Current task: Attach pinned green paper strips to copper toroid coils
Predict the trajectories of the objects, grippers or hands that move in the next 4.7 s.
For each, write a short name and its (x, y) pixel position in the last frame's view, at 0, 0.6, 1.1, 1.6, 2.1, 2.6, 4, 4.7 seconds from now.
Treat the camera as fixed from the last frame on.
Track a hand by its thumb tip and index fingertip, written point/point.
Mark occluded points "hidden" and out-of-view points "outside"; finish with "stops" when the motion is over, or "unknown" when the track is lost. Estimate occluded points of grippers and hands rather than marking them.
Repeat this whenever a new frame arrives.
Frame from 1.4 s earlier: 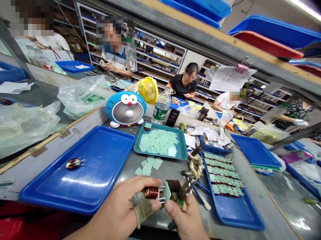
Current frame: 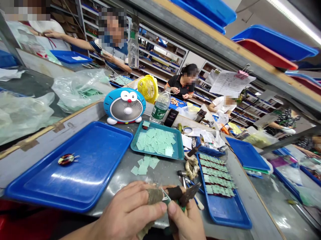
copper toroid coil: hidden hidden hidden hidden (147, 199) (153, 203) (159, 209) (158, 205)
green paper square: (167, 197) (164, 201) (163, 205) (165, 206) (162, 205) (167, 202) (171, 210) (173, 210)
worn flat-nose pliers: (186, 197) (187, 210) (186, 209) (188, 214) (178, 213) (181, 204) (188, 209) (189, 210)
left hand: (154, 216)/(170, 211) (151, 226)/(175, 216) (152, 226)/(166, 223) (155, 227)/(167, 226) (157, 211)/(157, 195) (153, 218)/(164, 206) (162, 226)/(170, 221) (162, 227)/(169, 224)
right hand: (169, 207)/(167, 192) (166, 213)/(165, 196) (166, 216)/(165, 196) (167, 222)/(167, 200) (155, 226)/(157, 194) (166, 217)/(163, 194) (172, 226)/(168, 202) (174, 225)/(170, 200)

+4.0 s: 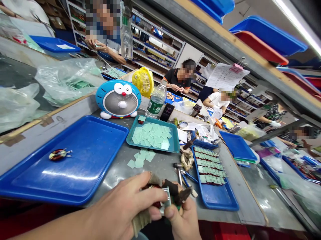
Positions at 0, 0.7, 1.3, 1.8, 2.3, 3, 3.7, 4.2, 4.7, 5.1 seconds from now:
copper toroid coil: (155, 197) (154, 194) (153, 196) (152, 199) (152, 210) (144, 197) (139, 196) (134, 188) (130, 176) (129, 178)
green paper square: (167, 197) (169, 197) (168, 198) (168, 198) (166, 204) (155, 199) (148, 202) (142, 189) (138, 175) (137, 181)
worn flat-nose pliers: (183, 196) (183, 197) (184, 201) (184, 202) (184, 207) (169, 208) (160, 209) (160, 190) (150, 186) (144, 183)
left hand: (158, 211)/(166, 207) (158, 213)/(165, 210) (158, 220)/(167, 197) (158, 218)/(167, 196) (159, 228)/(165, 202) (152, 189)/(151, 202) (148, 196)/(144, 210) (140, 182)/(136, 200) (132, 177)/(133, 184) (135, 180)/(135, 185)
right hand: (168, 212)/(164, 191) (170, 211)/(166, 189) (168, 212)/(167, 188) (167, 212)/(167, 186) (165, 217)/(165, 193) (153, 210)/(153, 190) (144, 217)/(142, 200) (147, 201)/(148, 183) unknown

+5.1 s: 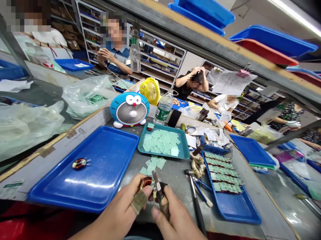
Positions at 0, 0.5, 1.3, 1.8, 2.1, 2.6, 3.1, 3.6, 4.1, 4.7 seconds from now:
copper toroid coil: (146, 185) (145, 189) (144, 180) (141, 180) (138, 180) (143, 181) (151, 181) (149, 186) (149, 189) (148, 186)
green paper square: (154, 187) (152, 190) hidden hidden hidden (150, 174) (157, 182) (156, 185) (157, 189) hidden
worn flat-nose pliers: (159, 190) (159, 194) (154, 187) (153, 187) (151, 183) (159, 188) (162, 186) (161, 191) (163, 196) (159, 194)
left hand: (153, 186)/(153, 192) (151, 189)/(150, 200) (149, 179)/(146, 189) (146, 179)/(143, 191) (143, 179)/(143, 184) (143, 187)/(143, 173) (155, 184)/(154, 192) (155, 188)/(154, 199) (153, 190)/(150, 205) (153, 188)/(149, 201)
right hand: (155, 212)/(156, 189) (151, 220)/(152, 200) (148, 219)/(149, 190) (152, 210)/(152, 185) (153, 199)/(151, 185) (153, 209)/(157, 184) (156, 207)/(157, 189) (152, 218)/(152, 196) (150, 232)/(150, 217) (156, 219)/(154, 200)

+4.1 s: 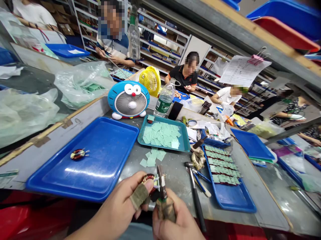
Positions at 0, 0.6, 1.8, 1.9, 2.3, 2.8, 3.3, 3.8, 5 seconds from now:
copper toroid coil: (149, 182) (148, 179) (139, 165) (139, 161) (139, 157) (145, 164) (145, 175) (146, 181) (150, 180)
green paper square: (156, 182) hidden (142, 157) (141, 153) (142, 149) (149, 157) (152, 170) (151, 179) (158, 178)
worn flat-nose pliers: (163, 189) (158, 186) (175, 183) (171, 186) (171, 186) (172, 184) (163, 182) (170, 183) (173, 180)
left hand: (153, 183)/(150, 197) (153, 181)/(148, 193) (139, 158)/(145, 165) (138, 155)/(146, 161) (138, 152)/(148, 157) (146, 161)/(149, 164) (153, 181)/(147, 169) (152, 190)/(155, 169) (153, 188)/(157, 167)
right hand: (150, 224)/(150, 209) (156, 210)/(153, 192) (169, 192)/(170, 180) (165, 197)/(166, 184) (164, 198)/(168, 186) (165, 197)/(169, 181) (163, 194)/(163, 183) (178, 195)/(173, 188) (184, 187)/(176, 179)

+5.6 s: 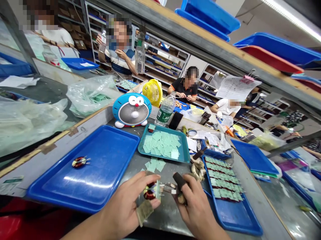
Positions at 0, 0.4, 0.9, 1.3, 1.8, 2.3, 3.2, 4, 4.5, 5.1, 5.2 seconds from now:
copper toroid coil: (149, 193) (151, 186) (156, 177) (160, 173) (161, 170) (164, 174) (157, 174) (161, 178) stops
green paper square: (158, 190) (158, 185) (158, 170) (161, 165) (161, 163) (161, 166) (154, 167) (159, 171) (161, 170) (162, 173) (161, 171)
worn flat-nose pliers: (176, 191) (174, 192) (185, 195) stops
blue-handled wire cutters: (207, 193) (207, 193) (207, 193) (204, 188) (217, 181) (199, 173) (197, 165) (190, 182) (189, 179) (195, 175) (195, 176)
left hand: (156, 200)/(159, 179) (155, 196)/(160, 176) (156, 172)/(159, 168) (157, 163)/(168, 168) (157, 164)/(167, 164) (158, 169)/(164, 161) (151, 171)/(158, 162) (156, 174)/(164, 167) (157, 170)/(165, 166) (161, 174)/(166, 173) (163, 175)/(164, 175)
right hand: (182, 197)/(174, 184) (178, 200)/(177, 191) (190, 196)/(193, 191) (198, 193)/(199, 186) (208, 188)/(207, 183) (177, 184)/(174, 180) (174, 177)/(173, 179) (172, 192)/(170, 187) (175, 186)/(174, 184) (179, 182)/(180, 187) (176, 182)/(178, 187)

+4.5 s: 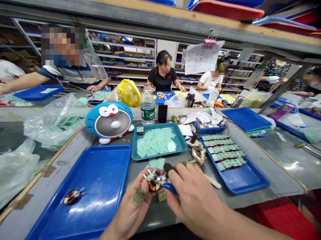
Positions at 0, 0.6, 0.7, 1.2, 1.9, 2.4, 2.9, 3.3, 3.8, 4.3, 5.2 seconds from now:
copper toroid coil: (154, 184) (156, 186) (155, 184) (153, 186) (147, 183) (146, 185) (148, 185) (150, 186) (154, 185) (163, 192) (169, 195)
green paper square: (151, 176) (154, 179) (152, 177) (152, 178) (142, 178) (141, 178) (145, 178) (147, 179) (152, 176) (160, 182) (167, 186)
blue-handled wire cutters: (168, 185) (173, 177) (174, 177) (168, 179) (158, 182) (165, 174) (160, 190) (162, 190) (208, 171) (214, 178) (214, 178)
left hand: (146, 179)/(156, 170) (151, 181)/(159, 177) (154, 181)/(157, 179) (144, 181)/(155, 168) (142, 184)/(143, 170) (136, 185)/(144, 170) (137, 182)/(149, 168) (141, 183)/(151, 170) (144, 177)/(154, 166) (152, 185)/(158, 168) (158, 198)/(161, 179)
right hand: (170, 186)/(170, 183) (172, 181)/(175, 185) (169, 182)/(173, 186) (158, 183)/(158, 176) (165, 183)/(163, 180) (165, 178)/(167, 180) (163, 191)/(162, 188) (166, 189)/(167, 189) (205, 173)/(209, 169) (167, 199)/(167, 188) (169, 208)/(167, 188)

